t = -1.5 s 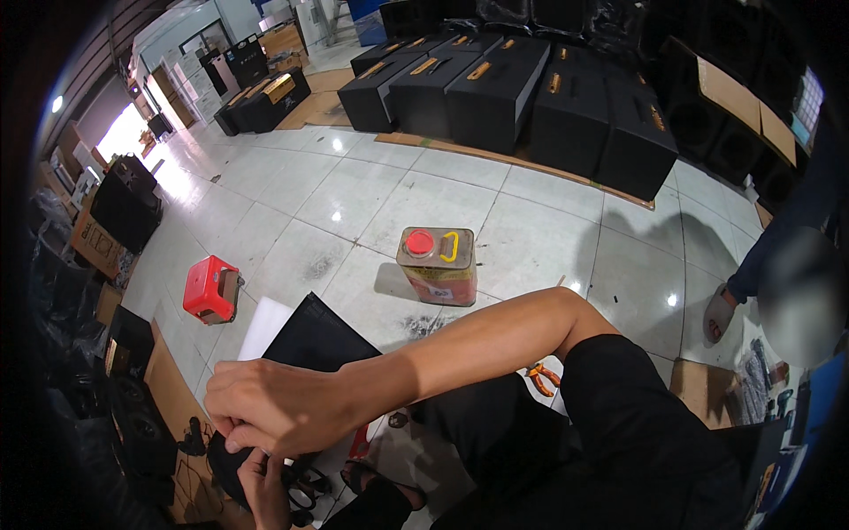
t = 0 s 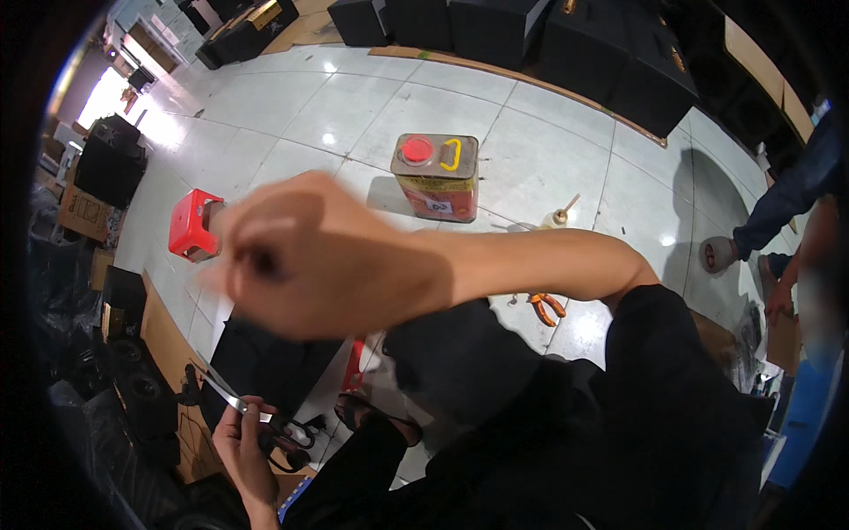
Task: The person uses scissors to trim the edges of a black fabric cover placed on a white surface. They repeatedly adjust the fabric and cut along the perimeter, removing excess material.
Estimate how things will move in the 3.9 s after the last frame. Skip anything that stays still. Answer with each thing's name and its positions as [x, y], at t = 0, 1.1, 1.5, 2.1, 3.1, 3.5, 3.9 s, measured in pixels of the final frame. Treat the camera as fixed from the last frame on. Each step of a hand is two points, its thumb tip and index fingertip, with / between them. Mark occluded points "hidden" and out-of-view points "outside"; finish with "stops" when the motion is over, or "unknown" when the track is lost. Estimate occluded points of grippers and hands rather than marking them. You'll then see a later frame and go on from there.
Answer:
black-handled scissors: [257, 415] [257, 416] [235, 385] [226, 379] [364, 342] [351, 358] [341, 368]
black fabric-covered speaker grille: [272, 355] [272, 355] [272, 355] [272, 355] [279, 372] stops
left hand: [252, 404]/[265, 405] [254, 403]/[263, 402] [233, 376]/[245, 367] [214, 377]/[225, 364] [304, 421]/[297, 417] stops
right hand: [215, 281]/[260, 282] [532, 251]/[530, 253] [399, 316]/[386, 301] [270, 380]/[248, 367] [379, 325]/[358, 319] [361, 346]/[348, 332] [348, 357]/[340, 343]

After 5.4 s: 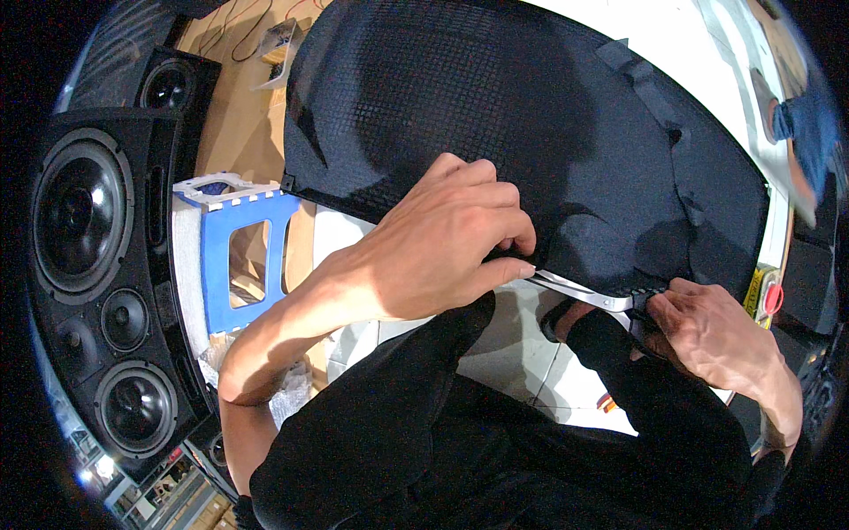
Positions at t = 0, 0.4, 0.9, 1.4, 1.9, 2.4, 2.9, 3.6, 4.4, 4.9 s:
black-handled scissors: [617, 303] [616, 301] [603, 292] [605, 287] [598, 280] [584, 274] [591, 274] [572, 268] [557, 257] [558, 255]
black fabric-covered speaker grille: [531, 148] [532, 146] [529, 143] [529, 140] [543, 132] [524, 131] [536, 126] [538, 125] [536, 119] [539, 115]
left hand: [516, 269]/[514, 255] [519, 264]/[512, 255] [520, 265]/[510, 253] [521, 256]/[514, 246] [526, 254]/[521, 241] [511, 244]/[512, 226] [465, 243]/[462, 228] [472, 238]/[464, 227] [468, 225]/[462, 211] [473, 218]/[468, 205]
right hand: [660, 337]/[668, 324] [660, 336]/[663, 320] [650, 325]/[654, 309] [654, 319]/[656, 305] [643, 311]/[651, 305] [624, 313]/[639, 298] [636, 313]/[648, 301] [610, 311]/[629, 297] [598, 304]/[611, 281] [605, 300]/[615, 280]

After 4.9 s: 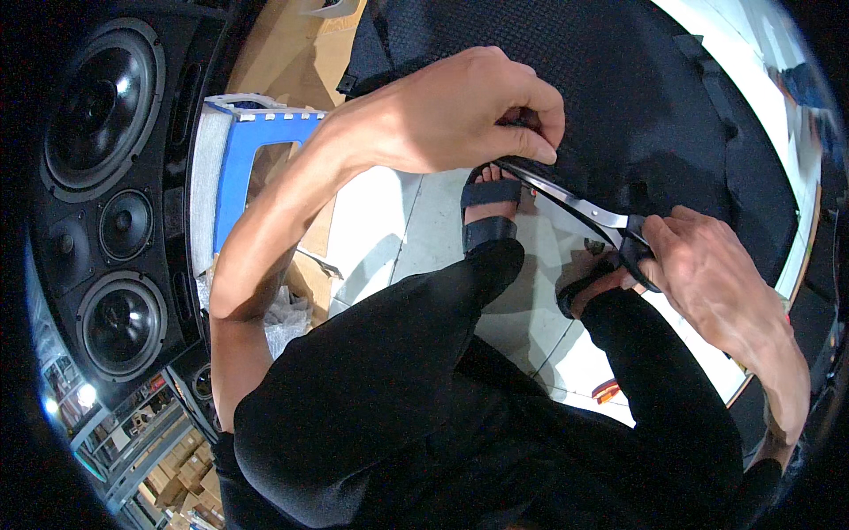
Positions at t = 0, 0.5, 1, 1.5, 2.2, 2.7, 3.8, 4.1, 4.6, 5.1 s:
black-handled scissors: [608, 219] [604, 214] [579, 201] [591, 197] [564, 184] [563, 180] [554, 172] [540, 166] [545, 164] [518, 147]
left hand: [539, 157]/[535, 144] [486, 148]/[486, 127] [482, 147]/[470, 131] [489, 127]/[480, 115] [493, 123]/[484, 111] [452, 115]/[448, 96] [436, 112]/[424, 102] [437, 112]/[425, 103] [444, 93]/[443, 89] [445, 96]/[442, 88]
right hand: [645, 273]/[658, 255] [650, 268]/[658, 246] [615, 253]/[629, 230] [627, 258]/[646, 237] [606, 236]/[622, 220] [607, 231]/[623, 208] [601, 220]/[618, 201] [587, 211]/[607, 201] [594, 215]/[613, 201] [560, 199]/[574, 182]

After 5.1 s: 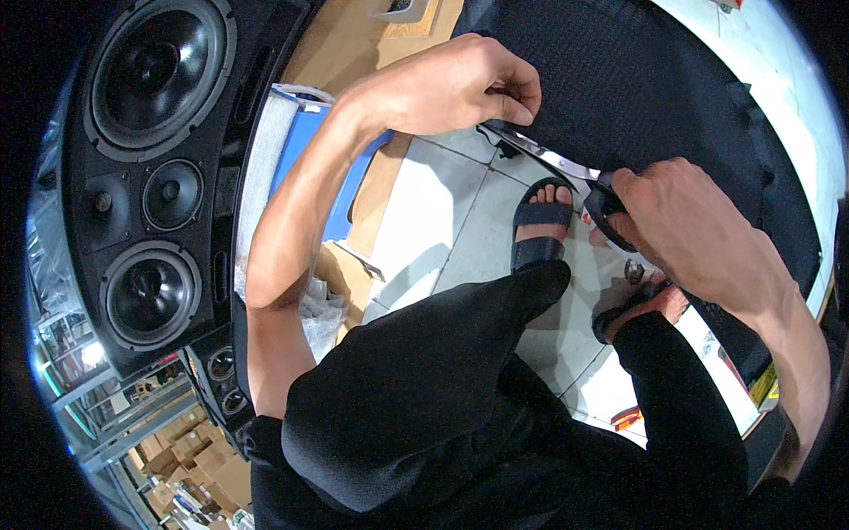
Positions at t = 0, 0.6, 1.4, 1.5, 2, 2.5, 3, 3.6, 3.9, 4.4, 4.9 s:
black-handled scissors: [584, 174] [576, 167] [622, 178] [622, 185] [827, 170] hidden hidden [713, 266] [677, 289] [650, 294] [659, 290]
black fabric-covered speaker grille: [651, 122] [648, 120] [666, 125] [649, 131] [649, 131] [664, 163] [680, 145] [673, 139] stops
left hand: [522, 118]/[518, 110] [523, 97]/[520, 89] [530, 62]/[525, 56] [510, 58]/[504, 52] [563, 207]/[597, 158] [584, 250]/[593, 232] [685, 289]/[683, 274] [515, 237]/[517, 203] [520, 220]/[514, 202] [529, 209]/[519, 191] [519, 225]/[514, 209]
right hand: [618, 225]/[629, 211] [618, 217]/[631, 204] [652, 232]/[666, 215] [660, 242]/[682, 226] [816, 192]/[796, 227] unknown

